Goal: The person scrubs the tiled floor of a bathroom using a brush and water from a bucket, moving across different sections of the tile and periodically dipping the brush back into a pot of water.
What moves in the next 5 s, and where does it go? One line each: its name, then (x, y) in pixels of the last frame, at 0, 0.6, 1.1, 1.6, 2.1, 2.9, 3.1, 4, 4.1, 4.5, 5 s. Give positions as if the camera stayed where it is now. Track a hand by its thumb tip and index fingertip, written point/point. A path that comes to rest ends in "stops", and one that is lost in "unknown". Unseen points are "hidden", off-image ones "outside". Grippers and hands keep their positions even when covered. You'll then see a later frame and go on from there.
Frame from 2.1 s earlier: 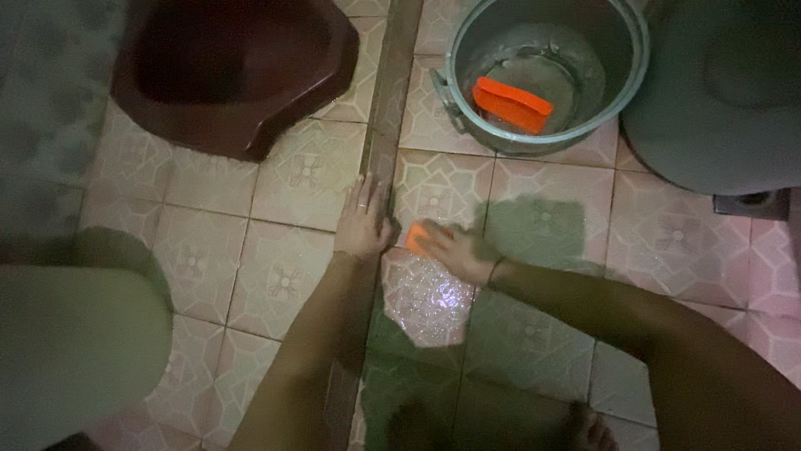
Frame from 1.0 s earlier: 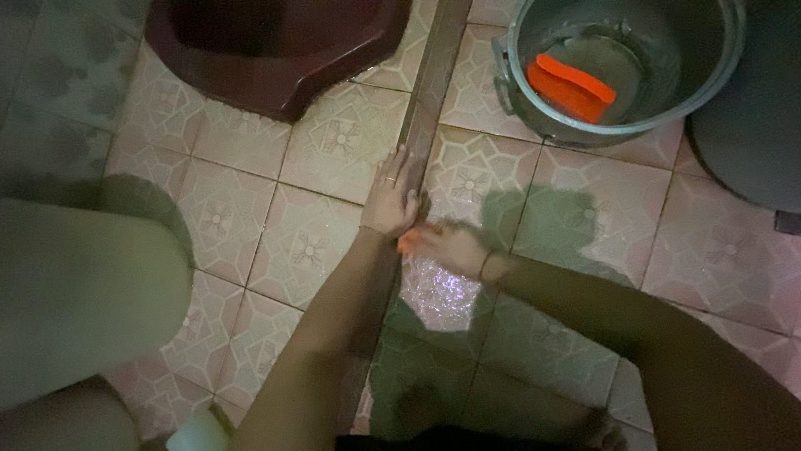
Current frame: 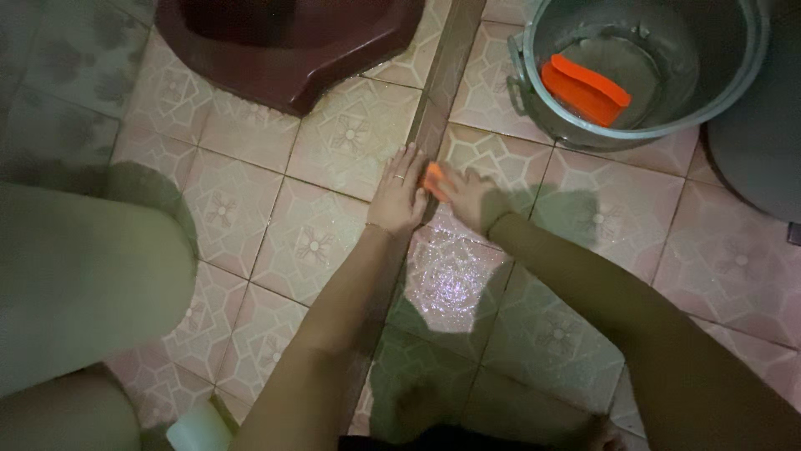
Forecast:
light orange scrub brush: (437, 180) (419, 244) (452, 152) (424, 247) (464, 168) (446, 277) (460, 235) (456, 232) (443, 253) (457, 205) (482, 166)
right hand: (459, 206)/(435, 173) (445, 250)/(409, 251) (467, 175)/(451, 142) (457, 260)/(425, 245) (488, 192)/(458, 161) (479, 290)/(447, 280) (479, 253)/(455, 223) (475, 244)/(448, 224) (468, 262)/(433, 248) (480, 219)/(452, 200) (507, 200)/(472, 164)

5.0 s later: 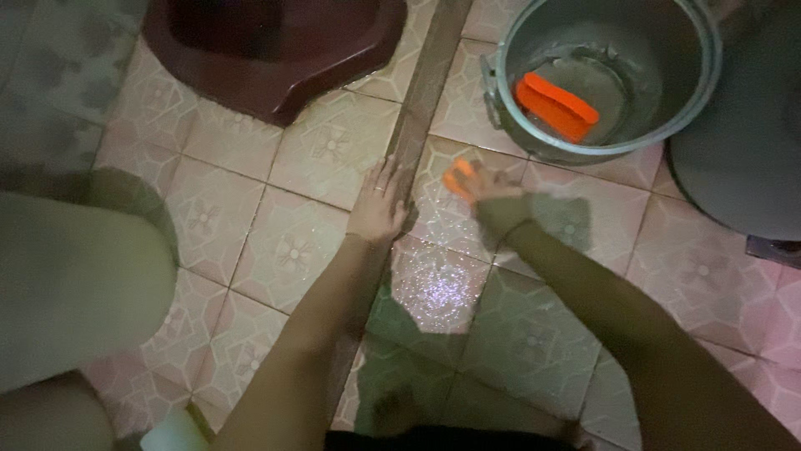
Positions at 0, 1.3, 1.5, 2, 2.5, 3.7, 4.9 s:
light orange scrub brush: (462, 179) (453, 183) (443, 224) (491, 208) (489, 223) stops
metal pot with two handles: (606, 70) (606, 70) (606, 70) (606, 70) (606, 70) (506, 84) (325, 177)
left hand: (401, 204)/(398, 166) (416, 210)/(418, 172) (428, 206)/(424, 169) (507, 150)/(491, 116) (519, 137)/(507, 116) (447, 177)/(444, 172) (263, 279)/(259, 278)
right hand: (486, 212)/(453, 177) (479, 207)/(453, 178) (468, 237)/(440, 222) (507, 216)/(513, 189) (676, 168)/(702, 148) (603, 148)/(632, 96) (388, 227)/(406, 174)

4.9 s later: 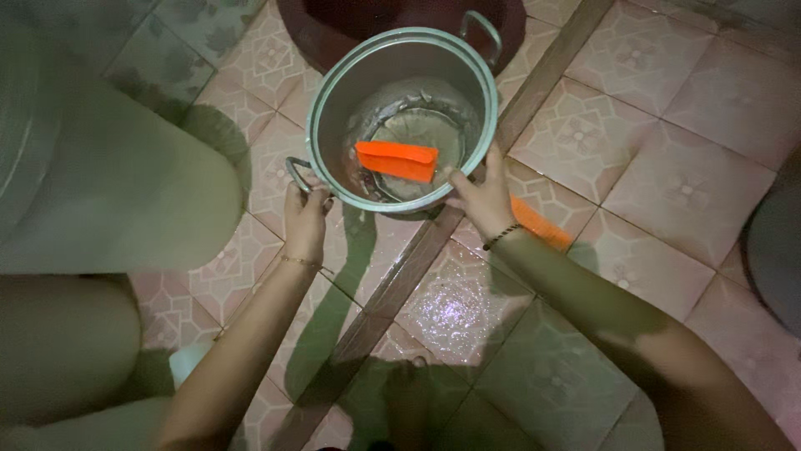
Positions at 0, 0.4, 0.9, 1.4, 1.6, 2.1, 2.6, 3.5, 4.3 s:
light orange scrub brush: (538, 223) (538, 223) (533, 214) (541, 204) (547, 213) (544, 207) (547, 196) (547, 59) (426, 129)
metal pot with two handles: (403, 121) (437, 102) stops
left hand: (323, 187)/(320, 186) (384, 169)/(332, 128) (535, 164)/(529, 100) (546, 156)/(540, 99) (558, 146)/(546, 97) (551, 140)/(552, 87) (559, 160)/(560, 101) (457, 161)/(448, 144) (442, 164)/(430, 150)
right hand: (449, 172)/(480, 132) (501, 167)/(516, 143) (546, 232)/(531, 210) (559, 232)/(545, 193) (562, 230)/(553, 189) (561, 218)/(542, 182) (564, 213)/(550, 169) (544, 97)/outside (447, 141)/(412, 95)

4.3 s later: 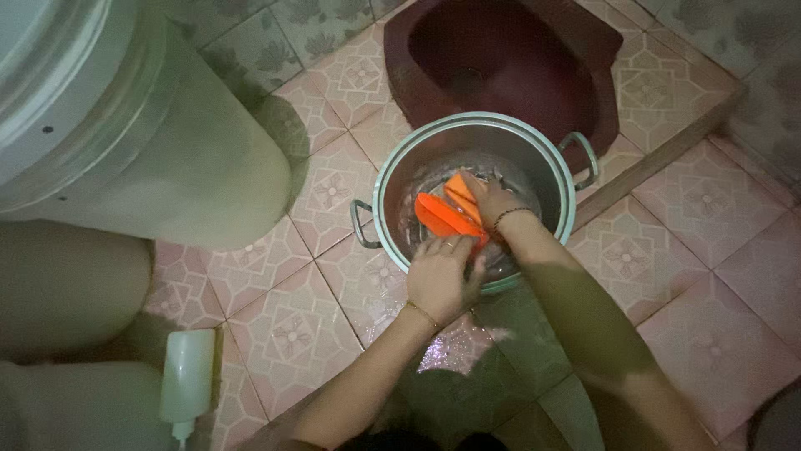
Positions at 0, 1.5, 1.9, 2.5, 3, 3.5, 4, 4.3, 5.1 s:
light orange scrub brush: (466, 197) (597, 266) (552, 289) (559, 274) (586, 255) (559, 278) (554, 267) (581, 247) (623, 246)
left hand: (481, 260)/(473, 242) (553, 257)/(593, 217) (565, 256)/(611, 215) (559, 260)/(604, 216) (558, 263)/(607, 214) (561, 261)/(604, 214) (559, 258)/(600, 212) (556, 258)/(599, 211) (558, 260)/(606, 213)
right hand: (485, 217)/(461, 167) (590, 288)/(595, 253) (564, 315)/(564, 288) (558, 298)/(563, 268) (585, 283)/(590, 253) (556, 282)/(555, 272) (554, 289)/(556, 265) (581, 271)/(581, 226) (624, 263)/(627, 225)

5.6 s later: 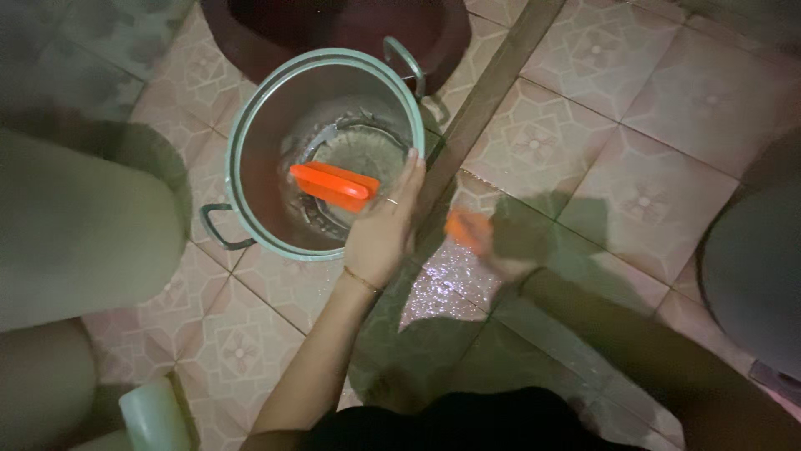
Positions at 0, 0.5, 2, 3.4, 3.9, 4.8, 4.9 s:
light orange scrub brush: (468, 231) (512, 178) (603, 174) (524, 271) (582, 181) (536, 190) (554, 171)
left hand: (403, 223)/(415, 158) (401, 220)/(415, 157) (417, 211)/(421, 155) (396, 252)/(381, 216) (398, 253)/(382, 216) (406, 242)/(393, 205) (406, 240)/(394, 202)
right hand: (484, 248)/(467, 212) (515, 214)/(515, 166) (590, 198)/(604, 162) (545, 292)/(516, 264) (582, 211)/(581, 168) (543, 214)/(519, 188) (560, 192)/(550, 162)

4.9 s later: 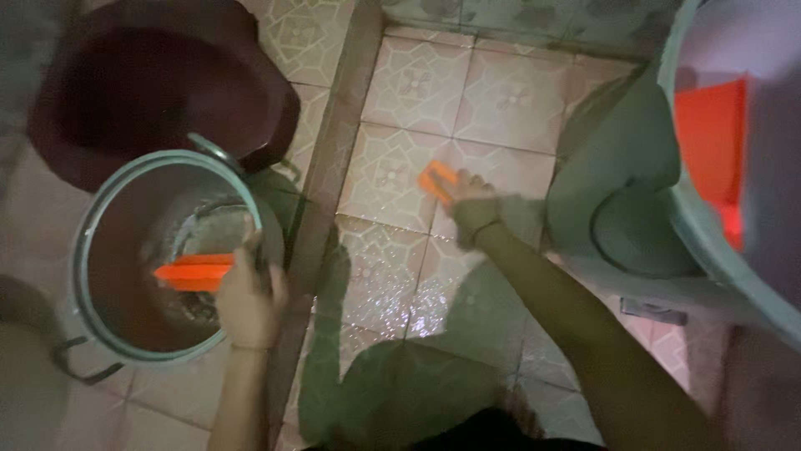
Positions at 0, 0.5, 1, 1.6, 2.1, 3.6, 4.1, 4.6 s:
light orange scrub brush: (439, 182) (511, 162) (443, 226) (461, 193) (411, 234) (376, 239) (400, 180) (353, 276)
left hand: (274, 266)/(254, 230) (291, 278)/(280, 222) (297, 269)/(288, 225) (299, 278)/(284, 222) (296, 277)/(296, 227) (302, 280)/(299, 232) (302, 285)/(297, 234) (310, 273)/(299, 232)
right hand: (447, 201)/(434, 174) (510, 185)/(510, 141) (465, 253)/(466, 248) (466, 228)/(459, 188) (404, 243)/(403, 232) (409, 248)/(364, 243) (420, 197)/(392, 175) (377, 285)/(364, 278)

